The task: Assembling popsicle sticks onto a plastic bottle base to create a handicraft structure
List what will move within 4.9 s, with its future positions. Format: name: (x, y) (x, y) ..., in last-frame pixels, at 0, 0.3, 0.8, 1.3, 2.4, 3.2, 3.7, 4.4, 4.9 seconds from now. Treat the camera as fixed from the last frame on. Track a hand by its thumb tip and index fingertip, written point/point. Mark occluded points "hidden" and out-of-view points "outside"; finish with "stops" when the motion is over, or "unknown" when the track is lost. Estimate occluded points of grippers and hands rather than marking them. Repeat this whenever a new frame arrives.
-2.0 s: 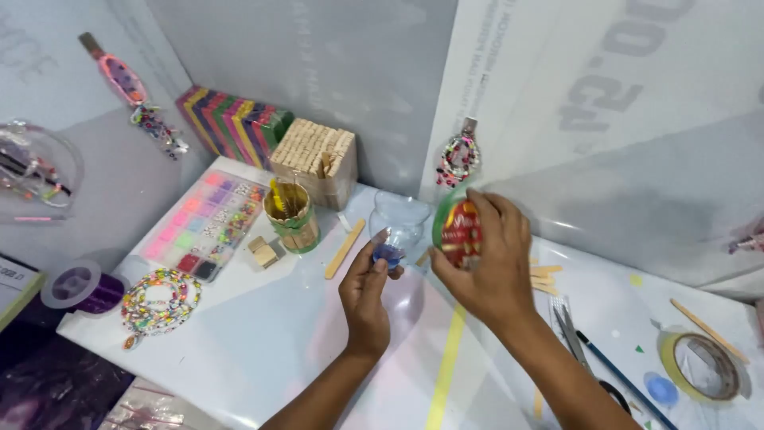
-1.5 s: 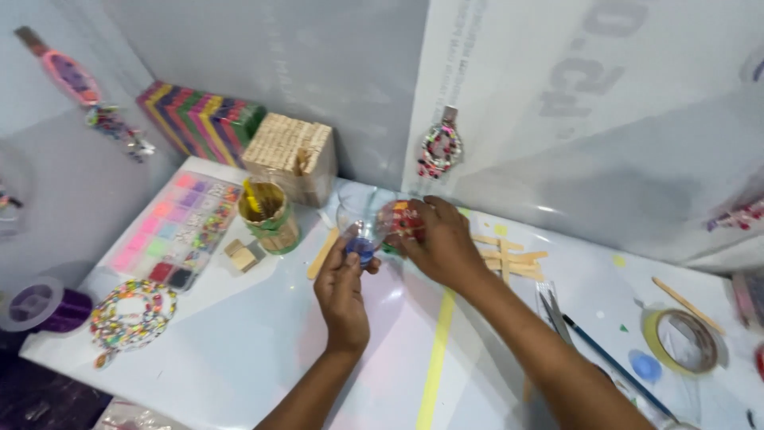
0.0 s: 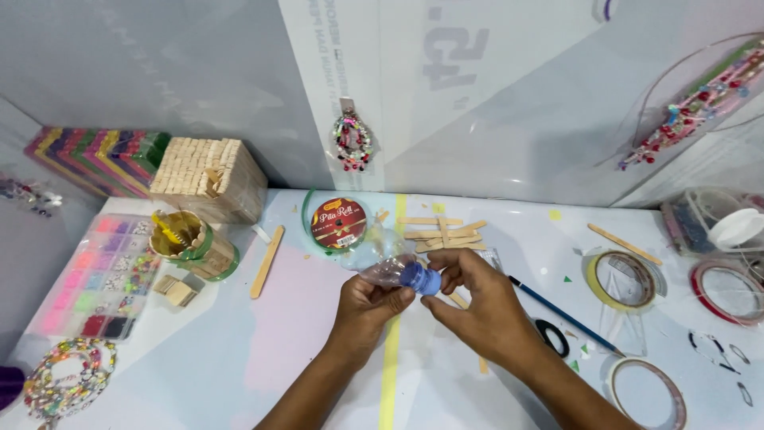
clear plastic bottle top: (388, 263) (383, 264) (380, 263) (378, 261) (368, 274) (367, 277) (398, 275) (404, 263) (392, 292)
blue bottle cap: (429, 282) (405, 285) (396, 286) (383, 288) (389, 288) (390, 296) (370, 301) (416, 261) (368, 280)
left hand: (414, 292)/(413, 259) (409, 295)/(411, 271) (402, 293)/(406, 266) (394, 290)/(400, 274) (370, 272)/(359, 244) (372, 281)/(362, 248) (408, 300)/(372, 232) (413, 306)/(382, 241) (415, 304)/(406, 264)
right hand: (427, 299)/(429, 262) (413, 302)/(420, 269) (410, 303)/(417, 271) (414, 292)/(409, 273) (403, 306)/(412, 274) (400, 314)/(402, 289) (402, 317)/(397, 313) (442, 264)/(444, 235) (426, 276)/(423, 245)

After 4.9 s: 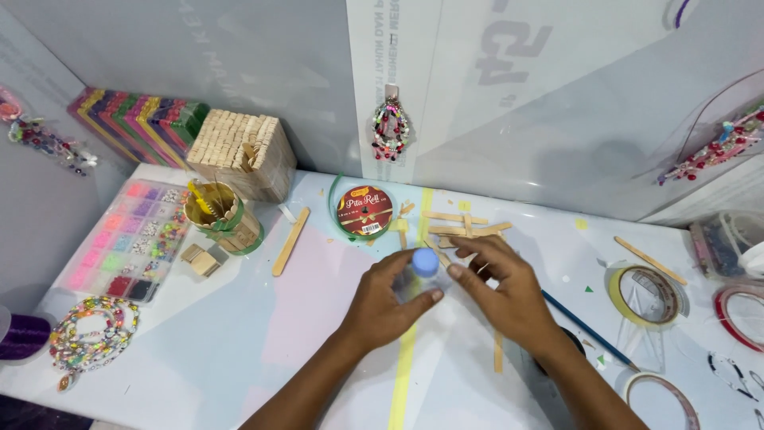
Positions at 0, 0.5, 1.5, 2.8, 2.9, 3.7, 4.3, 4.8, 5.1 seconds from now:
clear plastic bottle top: (418, 282) (380, 252) (401, 277) (400, 272) (400, 274) (398, 280) (397, 279) (404, 286) (402, 287)
blue bottle cap: (425, 260) (375, 223) (409, 244) (396, 240) (395, 241) (393, 243) (389, 242) (394, 248) (394, 247)
wooden popsicle stick: (478, 298) (478, 298) (471, 277) (427, 294) (427, 295) (416, 307) (408, 307) (410, 316) (410, 317)
left hand: (440, 297)/(434, 256) (380, 243)/(388, 237) (402, 263)/(420, 248) (393, 256)/(412, 232) (403, 257)/(412, 234) (403, 257)/(413, 243) (396, 256)/(411, 243) (401, 264)/(417, 247) (400, 264)/(416, 247)
right hand: (454, 269)/(453, 238) (471, 244)/(460, 231) (486, 285)/(481, 284) (422, 287)/(425, 295) (421, 288)/(424, 294) (421, 286)/(423, 296) (429, 282)/(431, 289) (422, 287)/(426, 268) (440, 269)/(439, 257)

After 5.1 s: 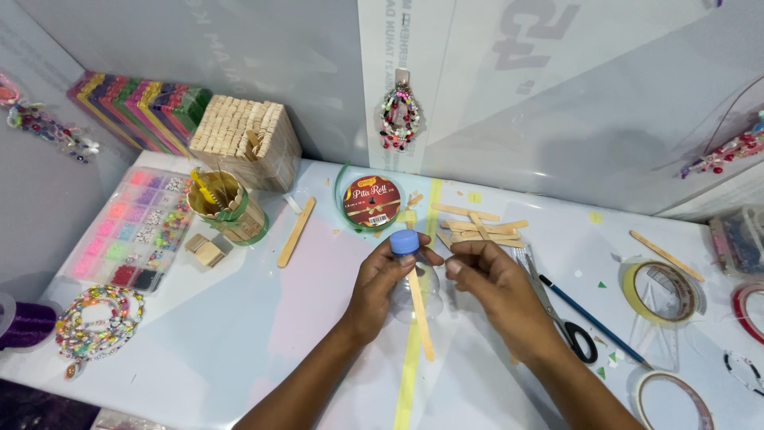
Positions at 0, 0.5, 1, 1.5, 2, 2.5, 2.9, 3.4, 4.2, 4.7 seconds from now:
clear plastic bottle top: (413, 283) (419, 283) (424, 289) (410, 275) (411, 281) (411, 287) (421, 296) stops
blue bottle cap: (405, 241) (410, 246) (420, 254) (401, 239) (402, 238) (405, 242) (419, 251) (422, 255) stops
wooden popsicle stick: (421, 314) (427, 317) (433, 327) (409, 313) (398, 311) (392, 317) (409, 327) (416, 332) (408, 335) (407, 335)
wooden popsicle stick: (445, 240) (445, 240) (445, 240) (445, 240) (458, 259) (502, 250) (460, 318) (455, 324) (460, 318) (461, 313)
left hand: (411, 259)/(428, 242) (416, 263)/(430, 249) (429, 274)/(444, 258) (402, 256)/(425, 229) (402, 255)/(427, 228) (400, 259)/(432, 234) (419, 266)/(446, 242) (425, 274)/(447, 244) (419, 278)/(449, 248) (421, 281)/(453, 246)
right hand: (452, 265)/(451, 252) (427, 295)/(436, 256) (428, 294)/(433, 257) (491, 245)/(493, 237) (472, 282)/(479, 280) (504, 246)/(499, 239) (438, 297)/(437, 287) (434, 300)/(440, 296) (436, 295)/(448, 295) (440, 285)/(446, 290)

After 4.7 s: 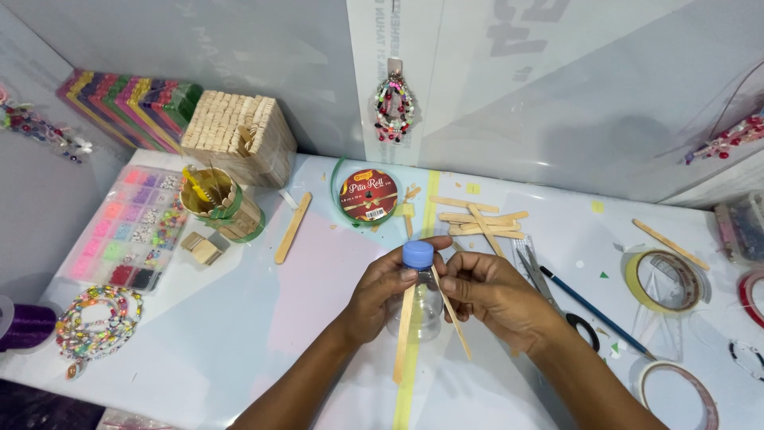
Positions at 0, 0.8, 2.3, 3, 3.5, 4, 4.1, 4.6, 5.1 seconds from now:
clear plastic bottle top: (418, 297) (418, 297) (422, 283) (399, 271) (389, 264) stops
blue bottle cap: (418, 253) (417, 250) (421, 251) (389, 228) (378, 219) stops
wooden popsicle stick: (403, 332) (404, 330) (427, 321) (392, 307) (369, 290) (371, 287) (371, 288) stops
wooden popsicle stick: (451, 313) (444, 308) (431, 286) (415, 283) (413, 272) (415, 274) stops
wooden popsicle stick: (509, 332) (509, 332) (509, 332) (509, 320) (497, 337) (490, 333) (490, 332) (477, 337) (477, 337)
left hand: (416, 277)/(449, 240) (414, 276)/(445, 242) (426, 273)/(432, 221) (388, 248)/(413, 211) (372, 234)/(405, 207) (371, 230)/(402, 214) (371, 230)/(402, 214) (375, 233)/(405, 206) (377, 234)/(406, 207)
right hand: (437, 280)/(443, 285) (438, 271)/(442, 276) (450, 255)/(453, 264) (513, 294)/(530, 300) (491, 305)/(496, 298) (488, 305)/(495, 296) (488, 305)/(497, 297) (469, 312)/(474, 310) (468, 310)/(473, 310)

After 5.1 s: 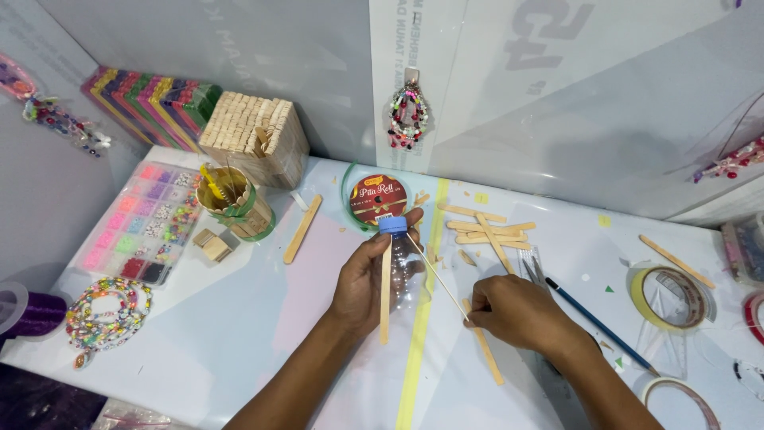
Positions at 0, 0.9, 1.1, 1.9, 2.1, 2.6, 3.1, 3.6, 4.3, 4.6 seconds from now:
clear plastic bottle top: (402, 269) (405, 268) (404, 269) (400, 266) (400, 266) (399, 266) (401, 263) (401, 263) (414, 273) (419, 277)
blue bottle cap: (393, 223) (397, 226) (398, 227) (394, 225) (394, 225) (392, 224) (392, 224) (391, 224) (399, 230) (404, 234)
wooden popsicle stick: (386, 291) (382, 277) (380, 275) (375, 266) (376, 267) (374, 265) (379, 269) (380, 269) (398, 293) (407, 300)
wooden popsicle stick: (483, 344) (467, 311) (467, 311) (467, 311) (467, 311) (467, 311) (467, 311) (467, 311) (502, 340) (498, 295)
left hand: (389, 237)/(417, 213) (388, 232)/(411, 215) (388, 232)/(416, 216) (384, 231)/(407, 226) (383, 230)/(407, 215) (384, 230)/(407, 216) (383, 231)/(405, 219) (383, 231)/(404, 218) (395, 243)/(410, 210) (401, 249)/(415, 215)
right hand: (474, 317)/(479, 317) (417, 352)/(430, 244) (414, 315)/(423, 250) (430, 293)/(434, 258) (430, 293)/(434, 258) (430, 296)/(436, 256) (437, 292)/(445, 253) (478, 305)/(487, 310) (478, 315)/(481, 315) (492, 279)/(486, 260)

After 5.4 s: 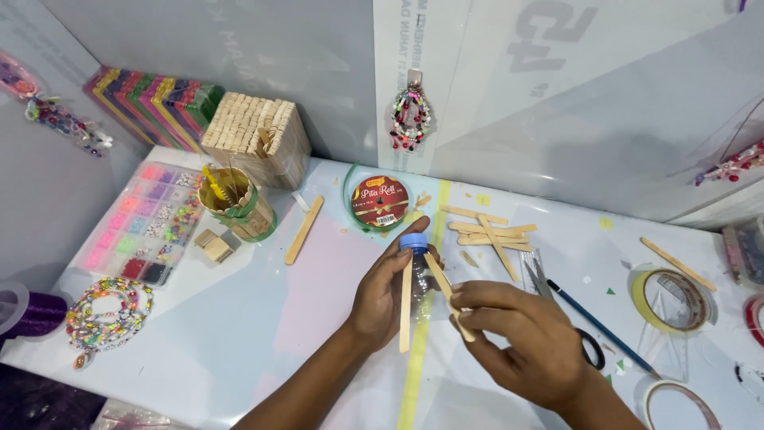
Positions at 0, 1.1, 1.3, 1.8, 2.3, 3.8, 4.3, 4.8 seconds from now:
clear plastic bottle top: (418, 283) (417, 291) (417, 292) (418, 296) stops
blue bottle cap: (413, 241) (414, 242) (415, 243) (417, 247) (417, 248) (422, 255) stops
wooden popsicle stick: (406, 305) (405, 309) (406, 311) (406, 317) (405, 320) (403, 325) (397, 318) (396, 316)
wooden popsicle stick: (437, 262) (437, 267) (437, 266) hidden hidden (443, 285) stops
wooden popsicle stick: (449, 296) (428, 303) (428, 305) (428, 312) (429, 315) (430, 325) (425, 320) (426, 317)
left hand: (407, 252)/(425, 220) (410, 255)/(431, 221) (412, 256)/(432, 222) (416, 260)/(436, 226) (415, 263)/(436, 234) (418, 268)/(442, 240) stops
right hand: (461, 324)/(466, 321) (437, 325)/(439, 324) (437, 318)/(437, 321) (431, 323)/(434, 314) (430, 322)/(432, 311) (442, 300)/(433, 270) stops

